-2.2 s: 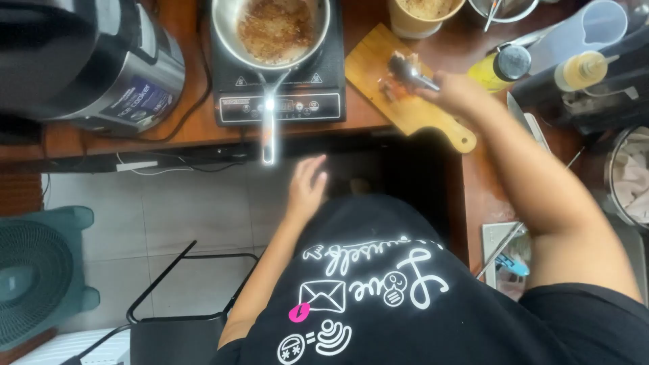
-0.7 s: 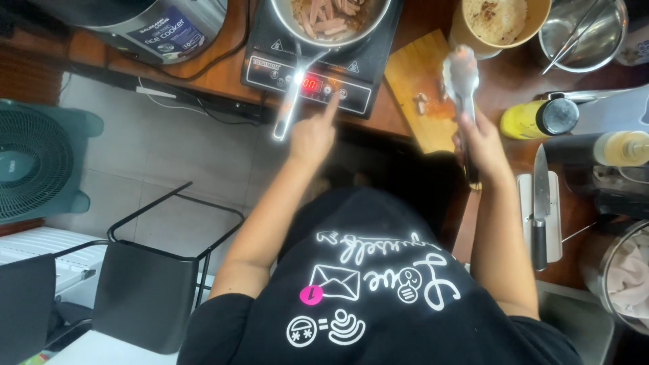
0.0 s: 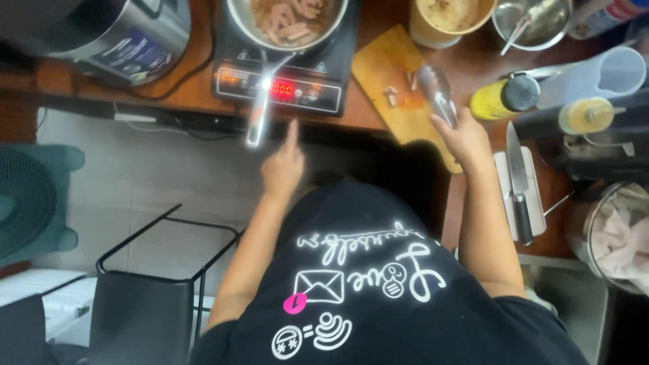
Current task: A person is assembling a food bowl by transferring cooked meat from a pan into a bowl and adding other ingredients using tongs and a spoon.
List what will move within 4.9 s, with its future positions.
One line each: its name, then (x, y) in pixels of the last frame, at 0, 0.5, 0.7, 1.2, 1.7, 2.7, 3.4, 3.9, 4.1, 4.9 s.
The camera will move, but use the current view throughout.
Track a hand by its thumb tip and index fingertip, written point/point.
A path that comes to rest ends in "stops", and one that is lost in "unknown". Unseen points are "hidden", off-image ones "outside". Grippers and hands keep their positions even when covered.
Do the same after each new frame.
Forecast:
metal tongs: (442, 104) (424, 107) (430, 98) (354, 6) (345, 8) outside outside (287, 12) (323, 41) (323, 41)
steel frying pan: (287, 14) (287, 14) (287, 14) (287, 14) (287, 14) outside outside stops
sliced meat strips: (289, 18) (289, 18) (289, 18) (289, 18) (289, 18) (277, 10) (279, 11) (281, 2) stops
left hand: (296, 152)/(295, 121) (266, 232)/(250, 221) (269, 226)/(256, 217) (273, 220)/(263, 210) (290, 191)/(292, 183) (249, 142)/(247, 126) (247, 146)/(260, 132) (275, 142)/(297, 127) (299, 142)/(305, 129) (173, 173)/(180, 167)
right hand: (425, 116)/(450, 119) (427, 126)/(443, 114) (430, 117)/(449, 107) (363, 37)/(379, 10) (339, 22)/(349, 27) (311, 15)/(342, 5) (327, 8)/outside (279, 38)/(312, 1) (290, 14)/outside outside

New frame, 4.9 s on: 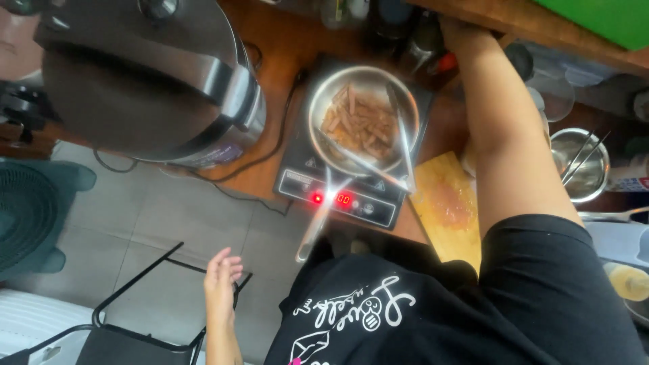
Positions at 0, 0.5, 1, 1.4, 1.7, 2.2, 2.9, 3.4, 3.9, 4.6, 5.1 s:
glass pepper shaker: hidden (432, 57) (407, 164) (381, 161) (361, 132) (330, 129) (371, 130) (378, 141) (380, 101) (358, 94) (348, 82)
metal shaker cap: hidden hidden (439, 147) (463, 140) (449, 146) (438, 144) (421, 129) (407, 117) (401, 82) (379, 75) (365, 55)
left hand: (224, 261)/(229, 250) (320, 195)/(325, 182) (421, 185)/(411, 155) (388, 185)/(382, 150) (349, 140)/(360, 114) (325, 143)/(321, 115) (370, 140)/(361, 105) (368, 138)/(378, 121) (386, 121)/(373, 84) (367, 110)/(351, 75) (361, 99)/(337, 63)
right hand: (435, 24)/(432, 18) (449, 75)/(449, 58) (426, 152)/(424, 139) (456, 152)/(452, 142) (439, 158)/(440, 136) (431, 155)/(432, 134) (388, 144)/(381, 112) (393, 144)/(389, 111) (408, 76)/(388, 51) (390, 50)/(412, 107) (353, 64)/(358, 53)

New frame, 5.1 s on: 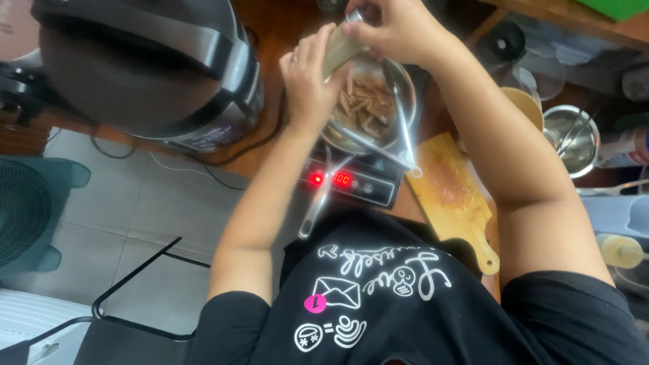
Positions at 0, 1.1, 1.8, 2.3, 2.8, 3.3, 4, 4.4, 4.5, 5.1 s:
wooden cutting board: (448, 191) (448, 191) (440, 200) (449, 272) outside outside outside stops
left hand: (354, 61)/(331, 27) (304, 167)/(305, 149) (342, 217)/(351, 197) (443, 311)/(454, 285) (470, 348)/(485, 334) outside outside outside outside outside

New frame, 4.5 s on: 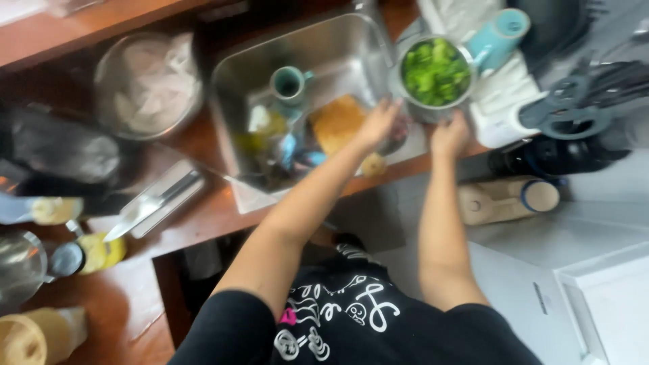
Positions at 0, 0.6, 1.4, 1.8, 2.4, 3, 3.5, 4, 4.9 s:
wooden cutting board: (340, 124) (340, 124) (309, 138) (271, 216) (255, 202) (261, 255) (231, 278) (204, 261) (159, 317)
grey cleaning cloth: (431, 112) (505, 166) (243, 230) (96, 265) outside (122, 250) (103, 302) (142, 325) (302, 139)
steel bowl of green vegetables: (436, 71) (442, 55) (424, 74) (415, 83) stops
left hand: (401, 102)/(395, 100) (410, 83)/(400, 80) (315, 166)/(299, 139) (266, 242)/(257, 218) (256, 265)/(256, 254) (262, 305)/(255, 286) (245, 334)/(235, 316) (244, 328)/(249, 320) outside
right hand: (445, 118)/(451, 113) (525, 162)/(535, 159) unknown

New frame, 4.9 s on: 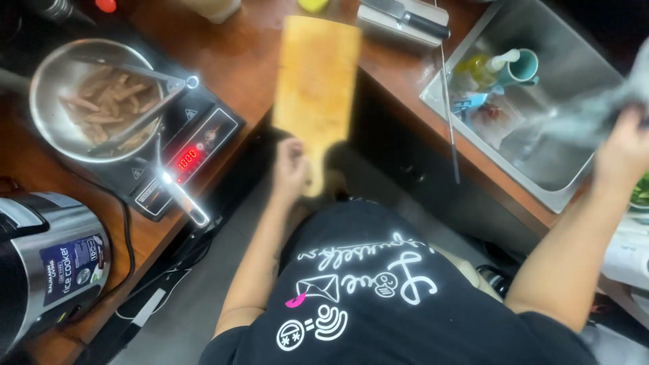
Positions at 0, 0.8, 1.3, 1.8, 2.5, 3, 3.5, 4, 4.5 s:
metal tongs: (152, 96) (152, 96) (152, 96) (152, 96) (159, 118) (101, 73) (101, 76) (79, 98) (99, 44)
wooden cutting board: (316, 89) (259, 79) (286, 41) (278, 49) stops
grey cleaning cloth: (583, 117) (570, 162) hidden hidden hidden hidden hidden hidden hidden
left hand: (303, 160)/(300, 143) (287, 136)/(259, 124) (270, 103)/(265, 81) (218, 118)/(210, 111) (182, 118)/(177, 117) (213, 102)/(151, 103) (173, 193)/(142, 200) (167, 200)/(151, 199) (164, 204)/(146, 202)
right hand: (625, 122)/(642, 90) (593, 172)/(598, 166) (502, 101)/(500, 89) (175, 67)/(168, 52) (146, 115)/(163, 102) (124, 90)/(131, 58) (125, 65)/(117, 36) (88, 103)/(89, 64) (123, 50)/(93, 17)

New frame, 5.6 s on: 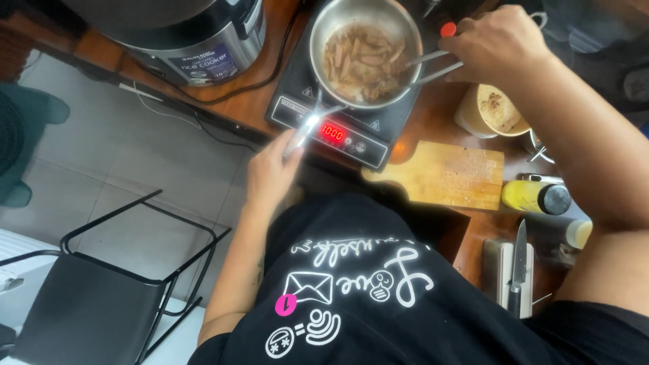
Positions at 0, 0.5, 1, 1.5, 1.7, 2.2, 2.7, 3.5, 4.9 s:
metal tongs: (436, 65) (397, 57) (391, 76) (433, 54) (426, 46) (373, 70) (405, 75) (369, 57) (382, 60)
left hand: (299, 149)/(294, 129) (300, 149)/(294, 129) (301, 151)/(296, 130) (301, 152)/(296, 129) (301, 155)/(292, 126) (296, 159)/(291, 126) (256, 143)/(267, 127) (251, 173)/(259, 176) (309, 154)/(304, 127)
right hand: (442, 77)/(454, 48) (403, 63)/(432, 69) (393, 95)/(404, 56) (440, 71)/(448, 43) (426, 63)/(458, 44) (372, 81)/(396, 64) (393, 91)/(428, 73) (366, 62)/(396, 55) (386, 74)/(401, 54)

